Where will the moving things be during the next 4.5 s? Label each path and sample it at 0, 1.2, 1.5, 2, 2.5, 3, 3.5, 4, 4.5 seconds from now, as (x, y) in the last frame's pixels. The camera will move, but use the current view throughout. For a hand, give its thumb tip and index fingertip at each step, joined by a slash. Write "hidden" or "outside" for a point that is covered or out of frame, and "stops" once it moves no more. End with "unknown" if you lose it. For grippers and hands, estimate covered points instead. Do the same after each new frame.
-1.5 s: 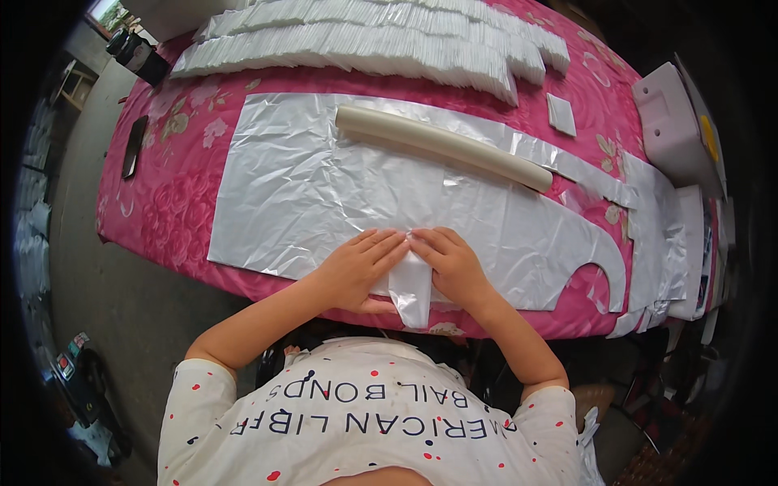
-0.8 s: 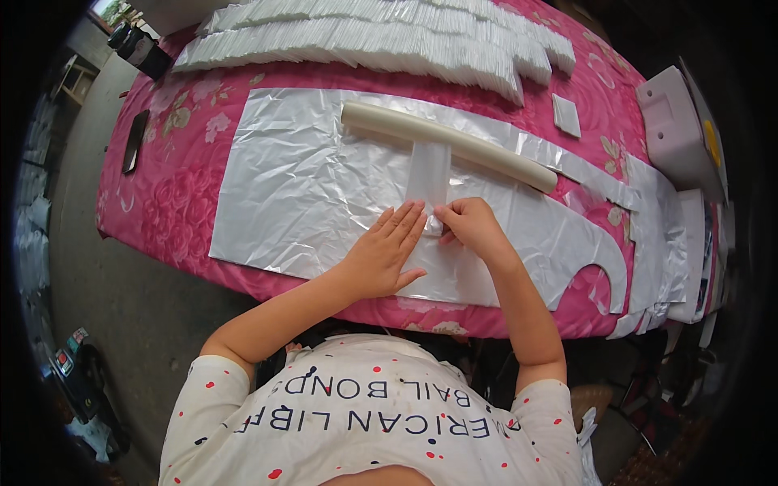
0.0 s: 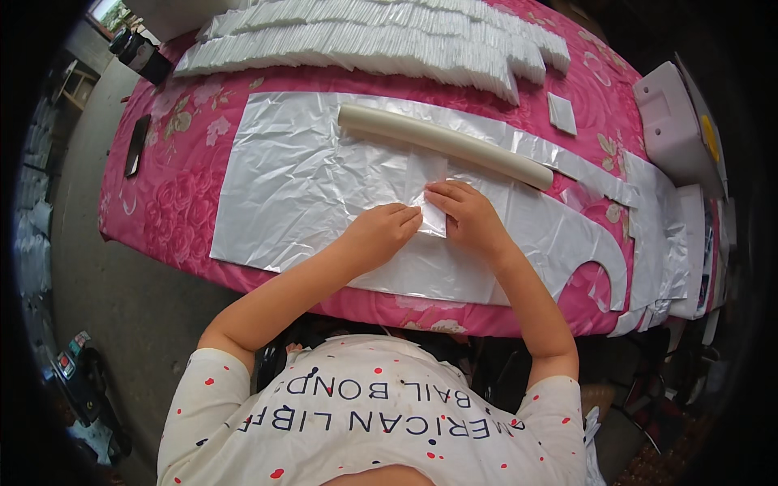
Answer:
cream plastic tube: (447, 141) (447, 141) (447, 141) (447, 141) (447, 141) (447, 141) (436, 189) (475, 227) (489, 234)
white plastic apron: (429, 207) (417, 214) (414, 214) (364, 254) (394, 270) (561, 113) stops
white plastic apron: (367, 190) (367, 190) (367, 190) (367, 190) (367, 190) (367, 190) (367, 190) (367, 190) (476, 215)
left hand: (402, 240)/(419, 217) (433, 251)/(416, 184) (431, 251)/(408, 182) (322, 307)/(340, 315) (338, 298)/(343, 282) (356, 300)/(361, 282) (416, 263)/(423, 214) (477, 273)/(483, 223) (486, 283)/(501, 234)
right hand: (447, 215)/(429, 197) (426, 220)/(432, 226) (436, 239)/(450, 225) (327, 268)/(343, 216) (409, 253)/(414, 246) (561, 120)/(575, 118) (471, 267)/(480, 230) (602, 265)/(611, 255) (595, 270)/(600, 270)

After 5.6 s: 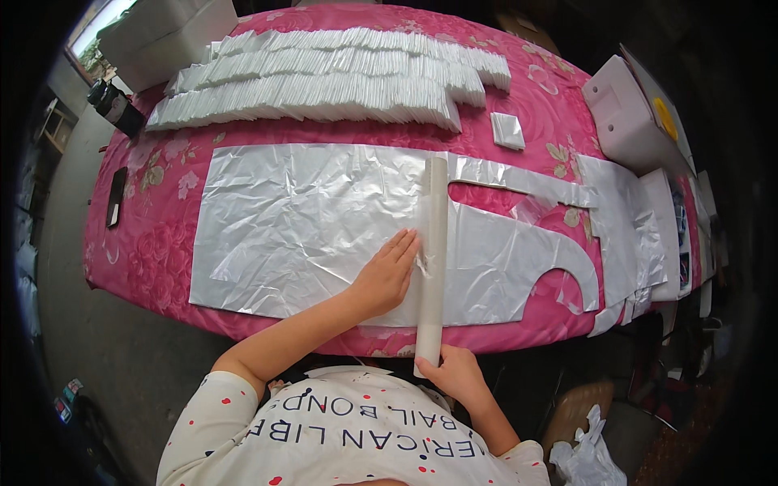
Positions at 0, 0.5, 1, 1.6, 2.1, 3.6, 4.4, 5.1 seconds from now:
cream plastic tube: (433, 261) (431, 258) (431, 260) (431, 260) (431, 260) (231, 237) (304, 232) (322, 303)
white plastic apron: (353, 233) (359, 231) (360, 228) (361, 212) (323, 221) (222, 217) (297, 209) (336, 275)
left hand: (404, 270)/(412, 239) (413, 278)/(415, 241) (409, 280)/(411, 243) (413, 278)/(418, 244) (399, 237)/(403, 205) (231, 326)/(208, 305) (288, 313)/(293, 304) (283, 361)/(303, 373)
right hand: (415, 359)/(427, 358) (439, 206)/(436, 235) (570, 170)/(564, 158) (301, 193)/(298, 173) (332, 291)/(324, 253) (212, 267)/(201, 241) (274, 228)/(292, 212) (378, 215)/(381, 221)

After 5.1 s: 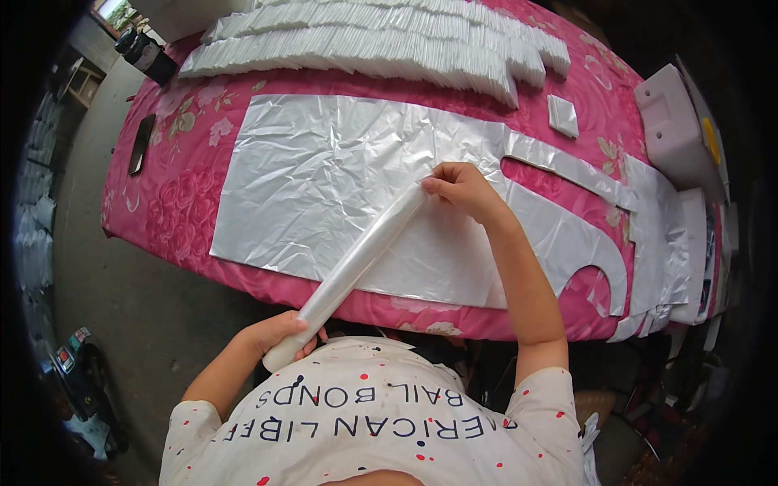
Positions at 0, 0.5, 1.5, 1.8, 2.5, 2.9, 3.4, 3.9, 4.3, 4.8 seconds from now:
cream plastic tube: (353, 267) (313, 323) (412, 245) (408, 246) (422, 247) (436, 139) (434, 149) stops
white plastic apron: (377, 239) (466, 199) (425, 203) (415, 207) (414, 208) (405, 214) (396, 258) (400, 263) (405, 210) (406, 212)
left hand: (305, 325)/(323, 339) (262, 365)/(278, 360) (384, 336)/(405, 283) (398, 341)/(410, 288) (391, 323)/(415, 294) (384, 325)/(408, 303) (368, 323)/(383, 315) (379, 298)/(388, 225) (401, 273)/(406, 221) (394, 248)/(402, 205)
right hand: (426, 181)/(428, 187) (532, 144)/(530, 150) (473, 132)/(478, 124) (406, 263)/(402, 225) (428, 258)/(411, 230) (437, 151)/(426, 123) (419, 283)/(393, 260) (419, 257)/(409, 244) (416, 220)/(419, 234) (422, 233)/(415, 203)

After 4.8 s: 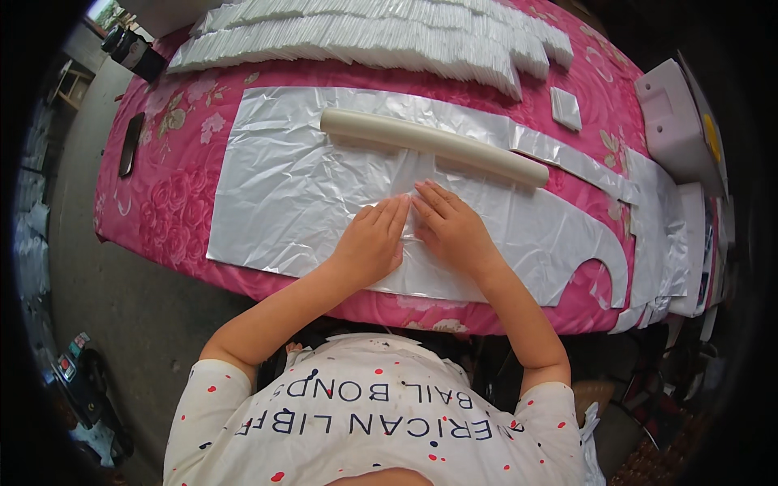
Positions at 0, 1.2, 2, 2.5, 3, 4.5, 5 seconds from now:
cream plastic tube: (438, 142) (438, 142) (438, 142) (438, 142) (438, 142) (442, 203) (481, 230)
white plastic apron: (411, 209) (401, 205) (408, 213) (400, 188) (306, 285) (570, 108) (570, 108)
white plastic apron: (359, 188) (359, 188) (359, 188) (359, 188) (359, 188) (359, 188) (436, 200)
left hand: (397, 245)/(405, 200) (384, 215)/(370, 179) (428, 242)/(405, 177) (353, 249)/(352, 227) (311, 320)/(318, 325) (454, 266)/(460, 209) (484, 298)/(498, 253)
right hand: (425, 229)/(418, 199) (420, 210)/(423, 217) (417, 215)/(427, 223) (373, 207)/(381, 167) (303, 323)/(286, 293) (496, 269)/(504, 238) (611, 267)/(615, 263)

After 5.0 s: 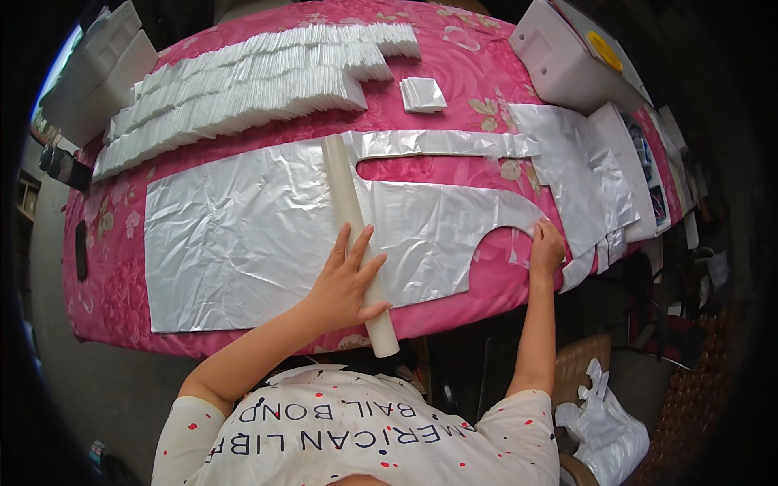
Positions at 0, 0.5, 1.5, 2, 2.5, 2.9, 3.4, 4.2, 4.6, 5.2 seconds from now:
cream plastic tube: (356, 243) (357, 243) (367, 246) (356, 244) (358, 244) (358, 244) (358, 244) (209, 259) (190, 266) (173, 264)
white plastic apron: (310, 231) (306, 235) (276, 234) (279, 231) (271, 229) (273, 227) (261, 236) (219, 233) (198, 242) (178, 242)
left hand: (385, 305)/(383, 259) (390, 284)/(380, 240) (347, 267)/(346, 230) (351, 277)/(344, 231) (352, 280)/(348, 233) (358, 269)/(353, 229) (300, 167)/(326, 171) (120, 257)/(146, 275) (127, 323)/(153, 337) (201, 346)/(176, 324)
right hand: (538, 227)/(541, 221) (413, 265)/(418, 257) (365, 345)/(388, 344) (357, 169)/(354, 194) (490, 94)/(478, 75) (198, 257)/(193, 238) (369, 256)/(365, 231) (209, 384)/(175, 349) (184, 290)/(167, 264) (157, 253)/(171, 210)

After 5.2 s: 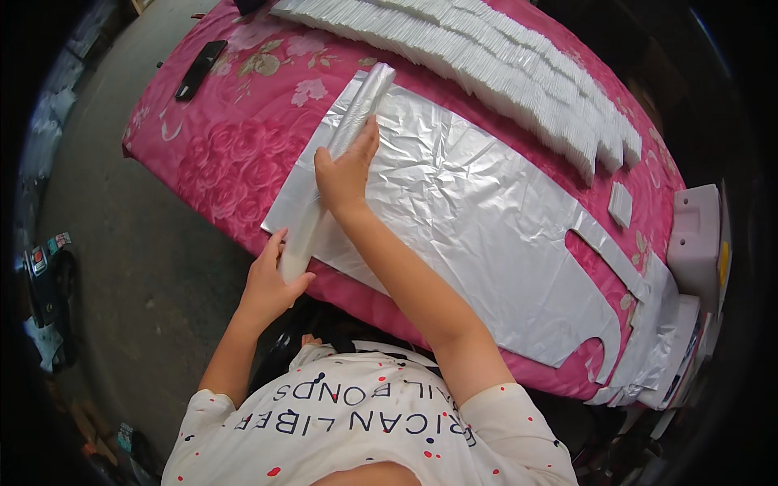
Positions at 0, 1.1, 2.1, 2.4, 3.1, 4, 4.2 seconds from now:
cream plastic tube: (333, 170) (404, 286) (408, 338) (464, 283) (463, 284) (521, 273) (472, 281)
white plastic apron: (344, 148) (436, 263) (481, 247) (487, 237) (487, 243) (467, 247) (472, 240)
left hand: (311, 276)/(292, 233) (363, 330)/(366, 334) (324, 344)/(340, 317) (446, 300)/(468, 276) (409, 346)/(444, 304) (428, 342)/(457, 297) (426, 349)/(453, 313)
right hand: (324, 146)/(373, 117) (513, 217)/(506, 226) (566, 206)/(562, 210) (548, 198)/(545, 202) (564, 189)/(559, 180) (522, 290)/(537, 265) (471, 294)/(472, 269)

